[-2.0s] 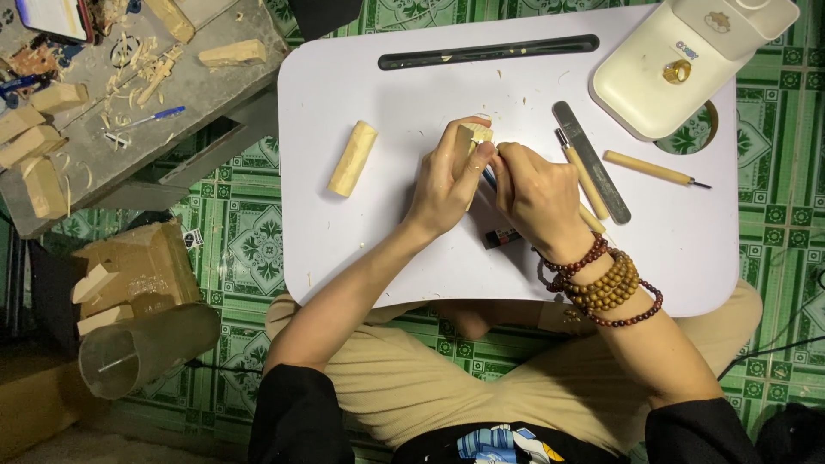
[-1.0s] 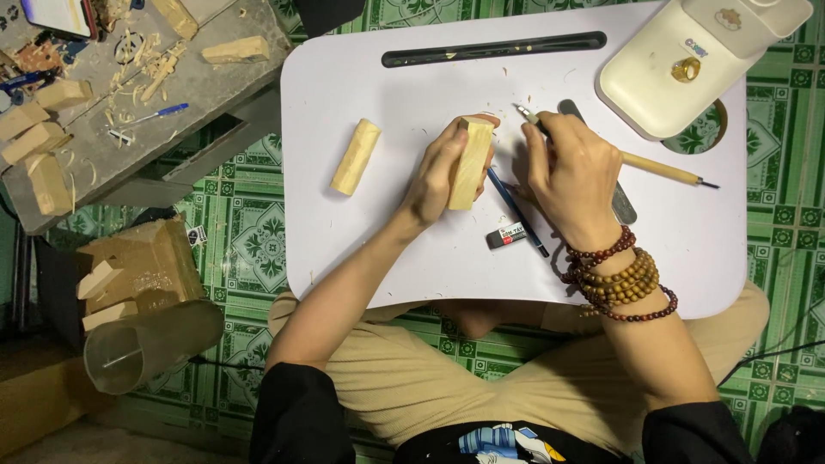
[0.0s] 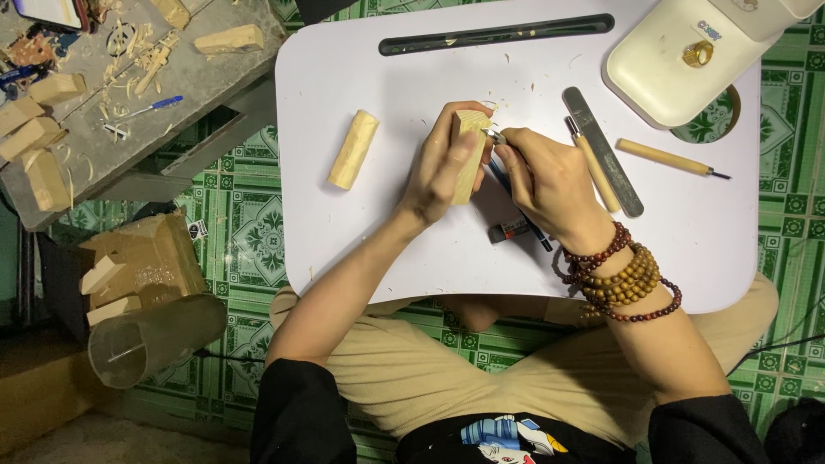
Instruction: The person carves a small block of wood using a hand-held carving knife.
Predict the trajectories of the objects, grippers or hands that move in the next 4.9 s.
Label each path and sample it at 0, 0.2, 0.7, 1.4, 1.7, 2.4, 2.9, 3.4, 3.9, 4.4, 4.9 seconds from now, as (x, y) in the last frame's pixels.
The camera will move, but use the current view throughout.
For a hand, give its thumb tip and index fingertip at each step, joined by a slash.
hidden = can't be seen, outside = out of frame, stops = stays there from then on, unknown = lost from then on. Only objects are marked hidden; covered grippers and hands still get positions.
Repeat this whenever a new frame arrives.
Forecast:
left hand: (471, 134)/(489, 112) (491, 145)/(489, 129) (490, 135)/(488, 139) (491, 145)/(485, 121) (491, 142)/(483, 130) (497, 143)/(481, 126) (494, 144)/(478, 131) (492, 144)/(479, 124) (489, 141)/(476, 133) (491, 147)/(482, 123) (490, 142)/(482, 119)

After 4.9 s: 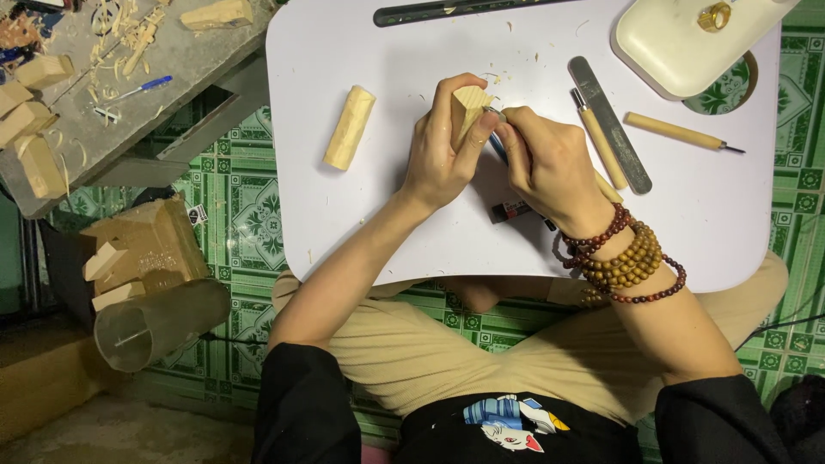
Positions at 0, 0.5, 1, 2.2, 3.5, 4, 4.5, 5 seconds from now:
carving knife with silver collar: (499, 115) (505, 109) (491, 122) (495, 119) (502, 114) (501, 110) (500, 112) (521, 87)
left hand: (491, 115)/(482, 91) (454, 99)/(494, 86) (461, 94)/(492, 84) (463, 96)/(493, 88) (488, 114)/(488, 78) (494, 112)/(488, 79) (493, 112)/(481, 97) (467, 88)/(484, 103)
right hand: (503, 126)/(502, 128) (510, 118)/(511, 121) (494, 126)/(503, 131) (496, 121)/(512, 134) (508, 119)/(512, 120) (505, 122)/(507, 119) (504, 120)/(510, 118) (529, 102)/(526, 106)

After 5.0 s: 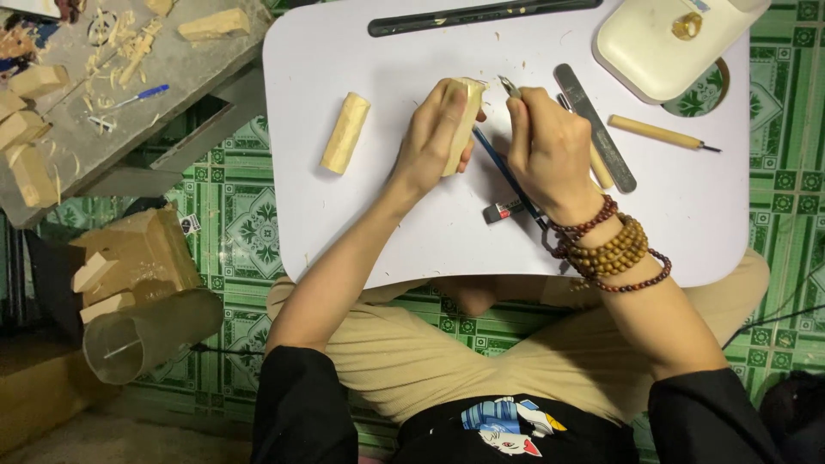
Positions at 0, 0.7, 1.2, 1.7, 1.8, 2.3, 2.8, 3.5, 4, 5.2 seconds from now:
carving knife with silver collar: (512, 89) (501, 104) (485, 120) (488, 116) (488, 116) (491, 111) (482, 116) (498, 96) (497, 109) (487, 114)
left hand: (462, 88)/(477, 104) (448, 87)/(494, 109) (458, 92)/(480, 116) (489, 115)/(475, 123) (488, 113)/(475, 127) (492, 113)/(470, 115) (487, 113)/(475, 103) (493, 106)/(485, 117) (436, 83)/(483, 120) (438, 88)/(479, 129)
right hand: (520, 102)/(517, 107) (507, 114)/(506, 118) (488, 124)/(498, 128) (495, 120)/(504, 133) (496, 119)/(502, 129) (496, 119)/(500, 125) (492, 122)/(503, 133) (503, 101)/(510, 109) (500, 113)/(506, 121) (498, 119)/(500, 136)

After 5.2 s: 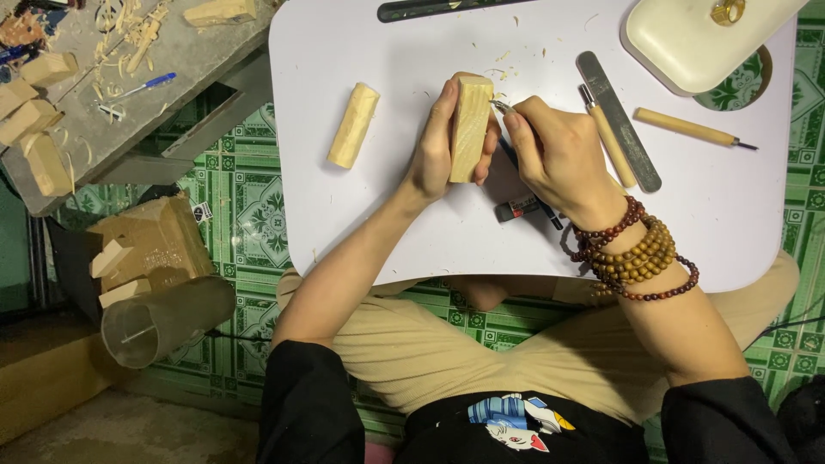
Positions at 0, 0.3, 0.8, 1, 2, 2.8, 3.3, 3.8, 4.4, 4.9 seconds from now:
rectangular pale wood block: (469, 129) (470, 128) (474, 124) (478, 125) (476, 113) stops
carving knife with silver collar: (504, 108) (503, 110) (503, 114) (500, 119) (507, 111) (513, 113) (530, 92) (513, 110) stops
left hand: (452, 82)/(495, 125) (452, 84)/(484, 106) (459, 90)/(496, 107) (469, 92)/(498, 97) (494, 107)/(493, 98) (501, 114)/(487, 106) (510, 121)/(490, 101) (498, 113)/(495, 97) (496, 115)/(496, 110) (505, 117)/(497, 96)
right hand: (515, 114)/(517, 132) (513, 117)/(517, 134) (511, 117)/(516, 124) (502, 121)/(510, 122) (511, 115)/(522, 126) (519, 115)/(529, 128) (536, 100)/(535, 107) (515, 114)/(525, 130) (520, 111)/(527, 123) (523, 115)/(528, 130)

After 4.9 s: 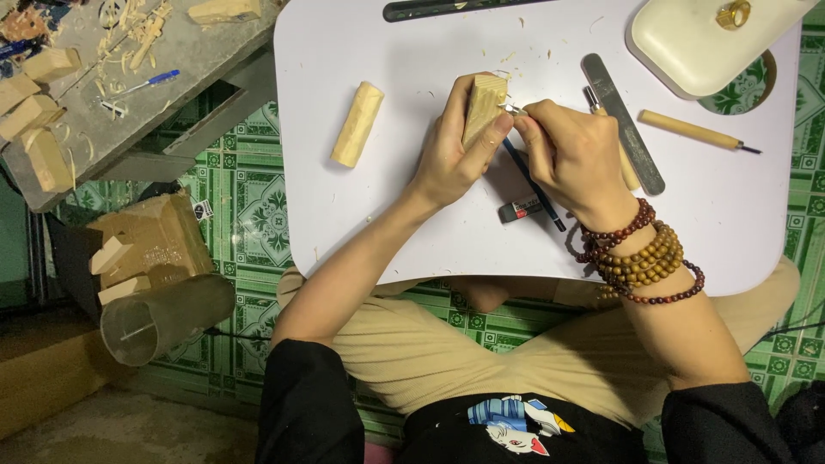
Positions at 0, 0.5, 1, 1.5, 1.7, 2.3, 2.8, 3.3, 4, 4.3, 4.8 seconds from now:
left hand: (507, 117)/(499, 97) (507, 113)/(485, 124) (496, 109)/(498, 95) (499, 113)/(488, 100) (500, 112)/(486, 110) (507, 116)/(490, 96) (507, 113)/(490, 120) (502, 116)/(492, 94) (499, 117)/(488, 107) stops

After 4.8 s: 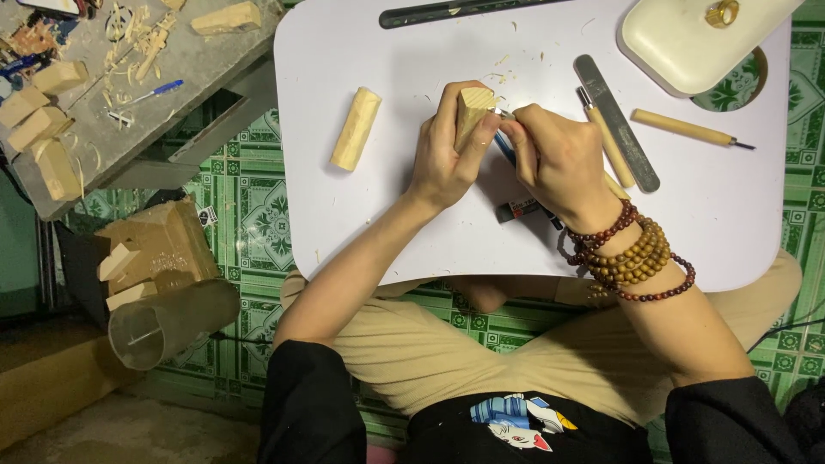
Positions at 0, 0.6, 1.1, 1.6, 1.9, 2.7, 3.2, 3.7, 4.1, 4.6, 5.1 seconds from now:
carving knife with silver collar: (507, 116) (502, 113) (500, 115) (502, 116) (506, 106) (518, 97) (514, 115) (515, 121) (509, 114) (508, 108) (508, 120)
left hand: (491, 117)/(483, 103) (481, 110)/(481, 87) (489, 112)/(484, 84) (491, 112)/(480, 88) (492, 107)/(484, 88) (477, 100)/(498, 103) (476, 104)/(493, 118) (501, 125)/(484, 118) (496, 118)/(471, 127) (496, 118)/(488, 116) (490, 125)/(486, 98)
right hand: (510, 122)/(518, 133) (510, 122)/(509, 122) (506, 124)/(507, 130) (509, 126)/(506, 129) (513, 119)/(514, 126) (528, 101)/(529, 107) (522, 114)/(530, 118) (523, 119)/(530, 122) (516, 115)/(519, 123) (516, 113)/(517, 117) (512, 119)/(521, 122)

